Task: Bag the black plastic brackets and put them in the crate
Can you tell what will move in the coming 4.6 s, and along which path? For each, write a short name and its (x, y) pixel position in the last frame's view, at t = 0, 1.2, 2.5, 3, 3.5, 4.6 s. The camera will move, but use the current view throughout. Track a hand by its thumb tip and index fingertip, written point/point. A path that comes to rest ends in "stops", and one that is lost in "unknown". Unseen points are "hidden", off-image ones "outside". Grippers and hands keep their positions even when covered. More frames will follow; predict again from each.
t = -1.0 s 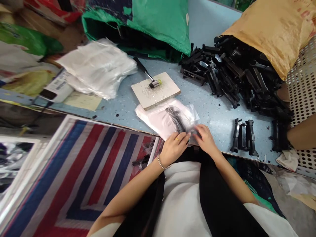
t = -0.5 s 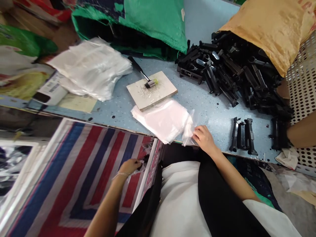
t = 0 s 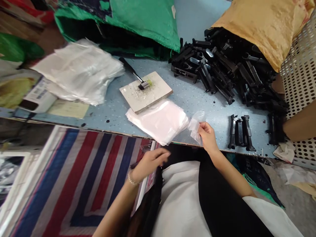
clear plastic bag: (196, 126) (207, 128) (203, 126) (134, 177) hidden hidden
black plastic bracket: (234, 132) (234, 132) (203, 131) (131, 174) hidden hidden
black plastic bracket: (246, 132) (246, 132) (246, 132) (246, 131) (229, 130) (179, 132)
left hand: (169, 153)/(169, 155) (199, 124)/(192, 131) (203, 149)/(209, 135) (136, 175)/(132, 176) (162, 158)/(162, 157) (164, 138)/(171, 124)
right hand: (195, 126)/(198, 129) (218, 130)/(216, 135) (208, 134)/(200, 130) (241, 133)/(246, 130) (230, 137)/(236, 129) (183, 130)/(175, 142)

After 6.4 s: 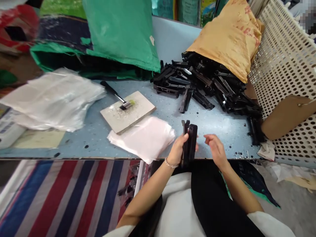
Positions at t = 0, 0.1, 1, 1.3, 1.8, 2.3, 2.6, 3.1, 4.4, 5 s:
black plastic bracket: (189, 143) (192, 145) (183, 131) (183, 132) (189, 138) (208, 137) stops
black plastic bracket: (202, 100) (202, 100) (202, 100) (202, 100) (203, 102) (194, 151) (182, 136) (177, 131) (192, 139) (192, 139)
black plastic bracket: hidden hidden hidden hidden hidden hidden hidden hidden (204, 118) (181, 140)
left hand: (190, 131)/(198, 134) (189, 134)/(202, 141) (186, 130)/(187, 130) (184, 125)/(188, 128) (192, 131)/(184, 120) (198, 136)/(203, 143) (180, 126)/(187, 133) (180, 129)/(171, 119) (196, 132)/(191, 119) (183, 128)/(187, 128)
right hand: (208, 141)/(201, 136) (209, 138)/(203, 127) (191, 143)/(193, 152) (188, 148)/(192, 152) (208, 111)/(207, 107) (194, 133)/(198, 129) (186, 157)/(189, 150) (189, 137)/(190, 150) (207, 127)/(209, 124) (191, 146)/(192, 140)

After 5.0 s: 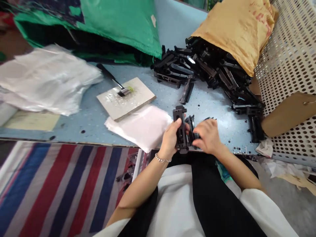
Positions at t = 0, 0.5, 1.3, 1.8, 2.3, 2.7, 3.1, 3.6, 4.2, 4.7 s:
black plastic bracket: (181, 130) (177, 130) (202, 130) stops
black plastic bracket: (247, 109) (248, 108) (205, 140) (183, 133) (190, 144) (178, 134) (191, 131) (195, 126) stops
black plastic bracket: hidden hidden (249, 106) (249, 106) (249, 106) (251, 104) (249, 105) (200, 137) (182, 135) (184, 125)
left hand: (184, 118)/(188, 119) (178, 123)/(174, 115) (208, 132)/(211, 134) (182, 122)/(189, 128) (193, 131)/(197, 139) (177, 127)/(173, 121) (192, 125)/(189, 113) (203, 133)/(207, 132) (184, 124)/(187, 126) (183, 117)/(188, 122)
right hand: (190, 137)/(192, 132) (230, 113)/(229, 106) (211, 131)/(209, 123) (186, 152)/(190, 149) (197, 132)/(198, 127) (226, 104)/(224, 106) (247, 105)/(254, 100) (208, 126)/(209, 125) (187, 152)/(191, 149) (211, 129)/(210, 121)

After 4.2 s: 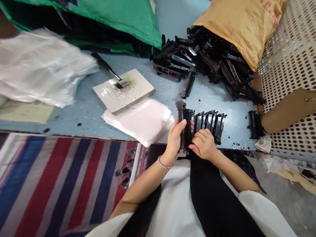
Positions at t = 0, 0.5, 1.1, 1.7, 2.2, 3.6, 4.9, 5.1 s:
black plastic bracket: (196, 121) (196, 121) (196, 121) (196, 121) (196, 121) (184, 127) (169, 132) (160, 123)
black plastic bracket: (184, 128) (186, 119) (181, 120) (158, 110) (160, 127) hidden hidden hidden
clear plastic bag: hidden hidden hidden hidden hidden hidden (151, 121) (158, 121)
left hand: (186, 118)/(188, 121) (184, 112)/(188, 117) (160, 126)/(157, 127) (135, 128)/(143, 129) (134, 135)/(142, 118) unknown
right hand: (188, 146)/(191, 144) (212, 125)/(211, 116) (183, 135)/(185, 127) (171, 121)/(169, 121) (174, 126)/(161, 136) (190, 135)/(182, 137) (171, 131)/(163, 137) (163, 139)/(160, 131)

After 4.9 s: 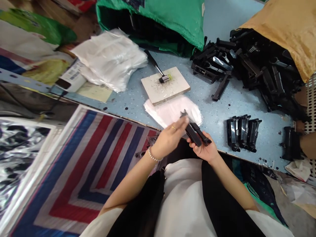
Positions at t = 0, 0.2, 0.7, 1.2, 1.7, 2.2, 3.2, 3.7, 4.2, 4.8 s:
black plastic bracket: (243, 132) (243, 132) (243, 132) (243, 132) (243, 132) (243, 132) (244, 126) (226, 125) (229, 125) (192, 126)
black plastic bracket: (233, 133) (233, 133) (232, 127) (220, 128) (219, 131) (196, 138) (143, 160) hidden hidden hidden
black plastic bracket: (196, 132) (191, 122) (139, 163) hidden hidden hidden hidden hidden hidden hidden
clear plastic bag: (185, 118) (191, 120) (137, 167) hidden hidden hidden hidden hidden hidden hidden
clear plastic bag: hidden hidden hidden hidden (183, 121) (181, 121) (138, 165) hidden hidden hidden
clear plastic bag: hidden hidden hidden hidden hidden hidden hidden hidden (184, 121) (191, 123)
left hand: (178, 133)/(189, 120) (188, 150)/(200, 139) (144, 164)/(139, 167) (164, 152)/(161, 154) (182, 123)/(182, 123) (172, 123)/(181, 116) (149, 168)/(145, 170) unknown
right hand: (198, 132)/(189, 135) (192, 138)/(189, 130) (226, 130)/(229, 123) (222, 135)/(217, 132) (220, 142)/(215, 138) (203, 140)/(193, 146) (236, 131)/(241, 122) (230, 132)/(222, 133) (224, 136)/(228, 129) (195, 138)/(190, 141)

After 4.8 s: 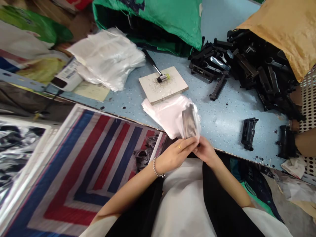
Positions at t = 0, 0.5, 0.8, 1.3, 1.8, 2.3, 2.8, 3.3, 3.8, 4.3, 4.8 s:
black plastic bracket: (249, 134) (252, 129) (237, 127) (232, 135) (195, 138) (194, 127) hidden hidden hidden hidden hidden
black plastic bracket: (190, 124) (139, 162) hidden hidden hidden hidden hidden hidden hidden hidden hidden
black plastic bracket: (218, 87) (218, 87) (218, 87) (218, 87) (218, 87) (218, 87) (220, 88) (220, 113) (217, 146) (219, 127) (222, 128)
clear plastic bag: (190, 122) (140, 164) hidden hidden hidden hidden hidden hidden hidden hidden hidden
clear plastic bag: hidden hidden hidden (182, 116) (180, 121) (193, 124) hidden hidden hidden hidden hidden
left hand: (185, 147)/(197, 137) (144, 166)/(145, 167) unknown
right hand: (194, 137)/(189, 139) (240, 128)/(243, 124) (237, 133)/(236, 123) (227, 143)/(239, 133) (207, 145)/(196, 148) (198, 135)/(195, 140) (210, 100)/(215, 91) (222, 119)/(214, 121) (227, 129)/(228, 128) (236, 127)/(232, 130) (284, 118)/(281, 111)

